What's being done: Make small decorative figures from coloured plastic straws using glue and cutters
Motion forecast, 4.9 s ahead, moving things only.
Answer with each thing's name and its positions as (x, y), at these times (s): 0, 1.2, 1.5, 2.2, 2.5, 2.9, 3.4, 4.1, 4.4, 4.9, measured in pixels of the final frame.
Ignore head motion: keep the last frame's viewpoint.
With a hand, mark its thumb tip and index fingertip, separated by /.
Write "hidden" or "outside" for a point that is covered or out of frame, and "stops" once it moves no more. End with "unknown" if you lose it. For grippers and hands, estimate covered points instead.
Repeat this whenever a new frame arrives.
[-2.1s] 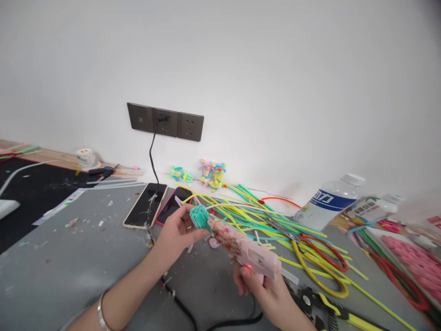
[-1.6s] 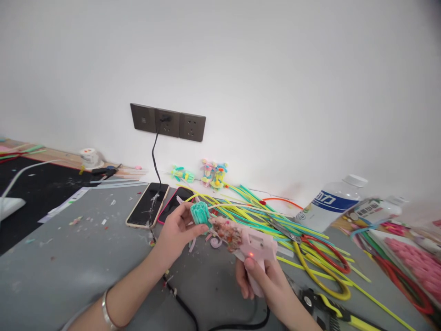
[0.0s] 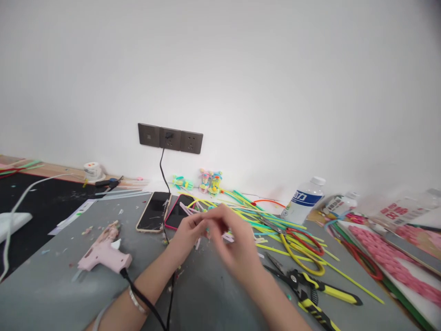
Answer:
left hand: (213, 218)/(215, 218) (218, 227)/(217, 217) stops
right hand: (209, 223)/(200, 222) (227, 223)/(220, 216) stops

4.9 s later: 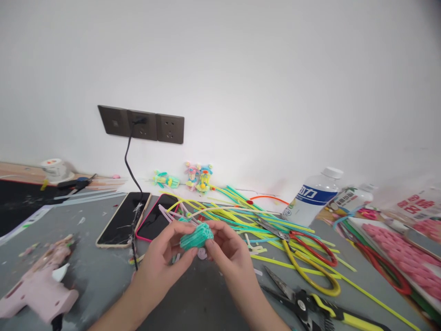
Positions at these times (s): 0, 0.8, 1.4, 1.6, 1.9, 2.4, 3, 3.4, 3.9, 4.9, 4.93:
right hand: (206, 238)/(204, 229) (207, 236)/(204, 229) (206, 239)/(203, 227) (206, 240)/(202, 226) (207, 239)/(203, 228) (204, 241)/(203, 228) (202, 244)/(201, 239) stops

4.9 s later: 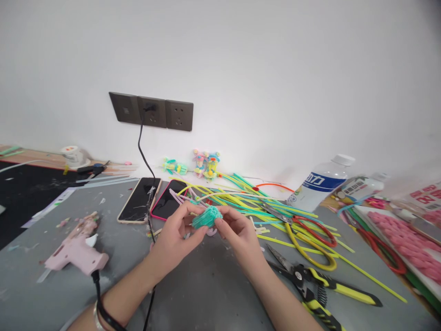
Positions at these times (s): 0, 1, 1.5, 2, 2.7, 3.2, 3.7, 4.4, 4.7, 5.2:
teal folded straw bundle: (207, 218) (207, 218) (207, 218) (208, 218) (207, 218) (201, 210) (204, 232) (213, 240) (210, 243) (207, 237)
left hand: (206, 226)/(203, 219) (208, 227)/(204, 221) (208, 226)/(204, 222) (209, 231)/(205, 220) (205, 224)/(209, 211) (201, 218)/(198, 204) (209, 233)/(206, 219) (211, 250)/(216, 228) (214, 264)/(223, 228) (212, 239)/(210, 217)
right hand: (215, 218)/(210, 214) (209, 223)/(210, 216) (210, 221)/(210, 214) (210, 223)/(211, 215) (208, 226)/(210, 213) (212, 219)/(210, 206) (262, 194)/(240, 197) (254, 196)/(234, 199) (251, 197)/(232, 200) (250, 197)/(231, 201)

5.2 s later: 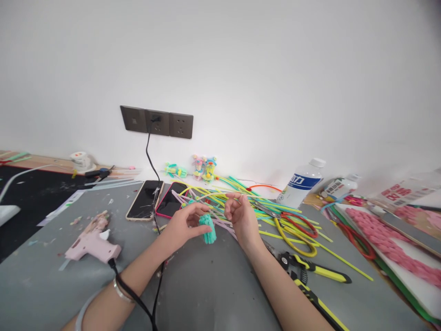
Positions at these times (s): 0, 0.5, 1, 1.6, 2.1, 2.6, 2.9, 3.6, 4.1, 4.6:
teal folded straw bundle: (207, 229) (199, 226) (196, 221) (178, 202) (208, 229) (206, 230) (209, 228) (205, 228) (203, 226) (206, 235)
left hand: (212, 229)/(210, 212) (206, 223)/(197, 218) (201, 207)/(204, 208) (174, 188)/(183, 192) (212, 238)/(214, 223) (213, 241)/(216, 220) (211, 234)/(218, 222) (208, 224)/(209, 219) (208, 222)/(206, 213) (211, 237)/(210, 231)
right hand: (243, 193)/(228, 198) (237, 195)/(223, 200) (228, 198)/(216, 206) (244, 192)/(234, 196) (239, 193)/(230, 198) stops

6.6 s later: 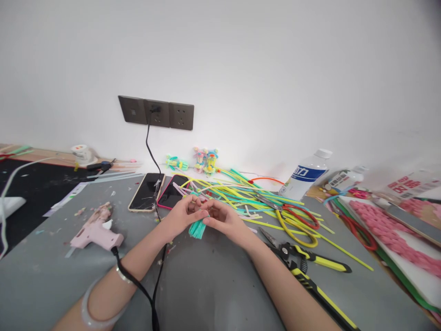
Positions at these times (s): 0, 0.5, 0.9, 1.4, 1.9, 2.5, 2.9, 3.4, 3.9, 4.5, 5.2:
teal folded straw bundle: (198, 228) (210, 207) (208, 206) (196, 203) (200, 213) (205, 218) (210, 223) (218, 221) (232, 218) (228, 219) (223, 219)
left hand: (211, 211)/(199, 210) (204, 198)/(203, 203) (212, 220)/(216, 196) (210, 215)/(205, 211) (211, 227)/(205, 220) (217, 239)/(213, 219) (218, 251)/(212, 226) (216, 235)/(220, 222) (198, 197)/(197, 200) (203, 202)/(194, 208) (203, 201)/(207, 198)
right hand: (204, 219)/(201, 213) (215, 210)/(213, 202) (214, 210)/(208, 201) (227, 196)/(230, 215) (218, 212)/(217, 230) (215, 224)/(211, 215) (207, 233)/(211, 219) (221, 225)/(214, 212) (238, 219)/(223, 203) (233, 219)/(220, 206) (228, 221)/(217, 209)

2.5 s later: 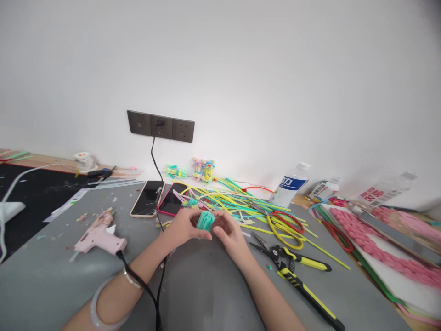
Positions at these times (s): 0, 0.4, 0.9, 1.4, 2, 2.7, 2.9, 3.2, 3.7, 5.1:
teal folded straw bundle: (205, 222) (210, 226) (217, 224) (229, 220) (225, 221) (222, 222) (222, 222) (220, 223) stops
left hand: (216, 240)/(211, 223) (217, 251)/(211, 230) (216, 234)/(219, 225) (200, 201)/(198, 204) (204, 206)/(196, 212) (204, 205)/(207, 203) (206, 210)/(203, 211) (206, 213)/(199, 213) (206, 210)/(195, 212) (215, 232)/(219, 215)
right hand: (215, 226)/(210, 219) (208, 234)/(211, 222) (220, 226)/(213, 216) (234, 220)/(221, 208) (230, 221)/(218, 211) (226, 223)/(216, 212) (226, 223)/(216, 213) (224, 224)/(214, 214) (221, 227)/(212, 217) (220, 227)/(215, 220)

